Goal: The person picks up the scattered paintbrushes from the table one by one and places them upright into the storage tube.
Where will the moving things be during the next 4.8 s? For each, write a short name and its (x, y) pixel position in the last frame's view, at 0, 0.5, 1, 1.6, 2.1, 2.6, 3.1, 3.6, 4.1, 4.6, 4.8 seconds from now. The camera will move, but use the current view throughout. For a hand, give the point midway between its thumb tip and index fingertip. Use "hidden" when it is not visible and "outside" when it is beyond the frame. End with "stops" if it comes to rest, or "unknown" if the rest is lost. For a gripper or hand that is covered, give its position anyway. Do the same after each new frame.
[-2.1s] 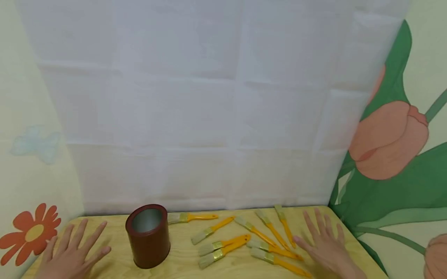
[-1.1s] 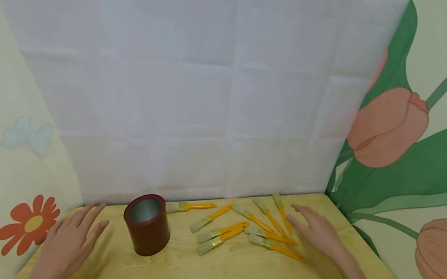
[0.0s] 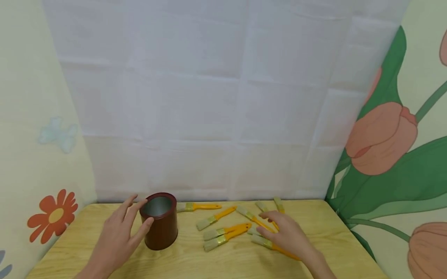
yellow-handled paintbrush: (226, 238) (226, 238) (226, 238) (225, 240) (223, 242) (223, 243) (220, 239) (220, 226) (216, 213) (197, 195) (189, 189)
dark red storage tube: (160, 222) (160, 222) (160, 220) (162, 221) (162, 221) (162, 221) (162, 222) (162, 222) (166, 225) (172, 228) (172, 228)
left hand: (143, 211) (144, 208) (146, 209) (147, 211) (148, 211) (147, 211) (148, 212) (148, 212) (151, 215) (157, 218) (158, 218)
right hand: (249, 222) (231, 222) (226, 234) (225, 242) (218, 243) (220, 243) (217, 243) (214, 231) (207, 218) (186, 200) (178, 196)

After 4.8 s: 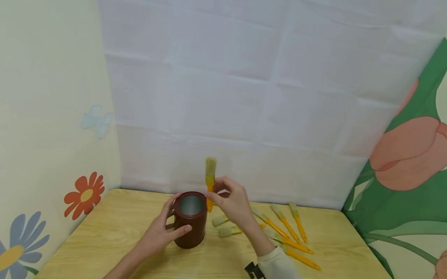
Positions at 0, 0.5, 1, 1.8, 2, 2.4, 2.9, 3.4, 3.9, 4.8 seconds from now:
yellow-handled paintbrush: (210, 184) (198, 186) (197, 192) (197, 194) (198, 193) (197, 195) (201, 197) (200, 207) stops
right hand: (200, 190) (186, 193) (187, 197) (188, 194) (188, 195) (188, 195) (188, 192) (206, 189) (232, 214) (235, 228)

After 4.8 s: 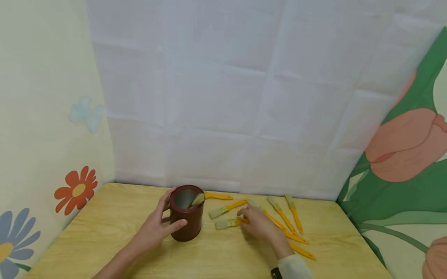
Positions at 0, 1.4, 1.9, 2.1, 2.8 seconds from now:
yellow-handled paintbrush: (237, 222) (235, 213) (238, 204) (240, 198) (222, 168)
right hand: (232, 222) (231, 217) (231, 207) (231, 203) (211, 176)

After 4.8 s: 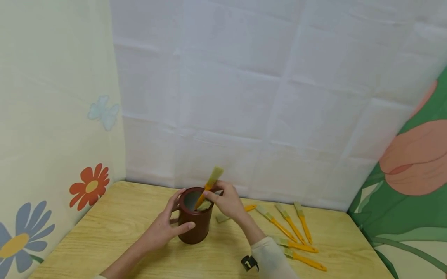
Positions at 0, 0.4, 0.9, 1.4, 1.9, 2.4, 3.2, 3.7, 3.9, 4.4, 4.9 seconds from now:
yellow-handled paintbrush: (208, 188) (208, 190) (205, 187) (204, 191) (202, 203) stops
yellow-handled paintbrush: (226, 217) (226, 217) (226, 217) (226, 217) (226, 217) (226, 217) (236, 215) (238, 216) (237, 216) (242, 200) (249, 182)
right hand: (196, 192) (195, 194) (193, 194) (193, 197) (197, 188) (220, 200) (231, 214) (234, 212) (233, 210) (235, 199) (239, 183)

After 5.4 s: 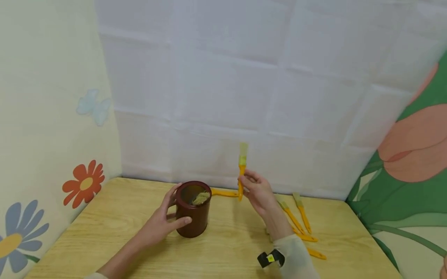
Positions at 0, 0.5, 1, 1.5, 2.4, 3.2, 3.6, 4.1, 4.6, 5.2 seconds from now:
yellow-handled paintbrush: (242, 171) (233, 160) (215, 164) (208, 169) (203, 176) (203, 180) (202, 186) (201, 190) stops
right hand: (235, 174) (222, 165) (203, 169) (198, 175) (193, 181) (195, 183) (195, 184) (191, 185) (212, 168) (217, 193)

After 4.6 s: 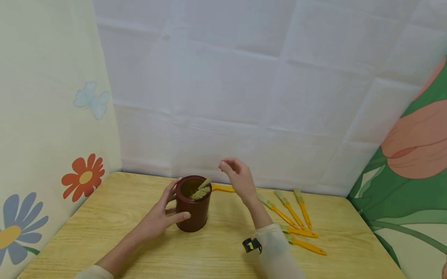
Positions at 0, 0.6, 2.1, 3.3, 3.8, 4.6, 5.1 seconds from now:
wide yellow-handled paintbrush: (215, 187) (215, 187) (219, 179) (217, 154) (208, 160) (206, 168) (202, 171)
right hand: (212, 164) (217, 189) (214, 188) (204, 167) (192, 173) (192, 177) (191, 180)

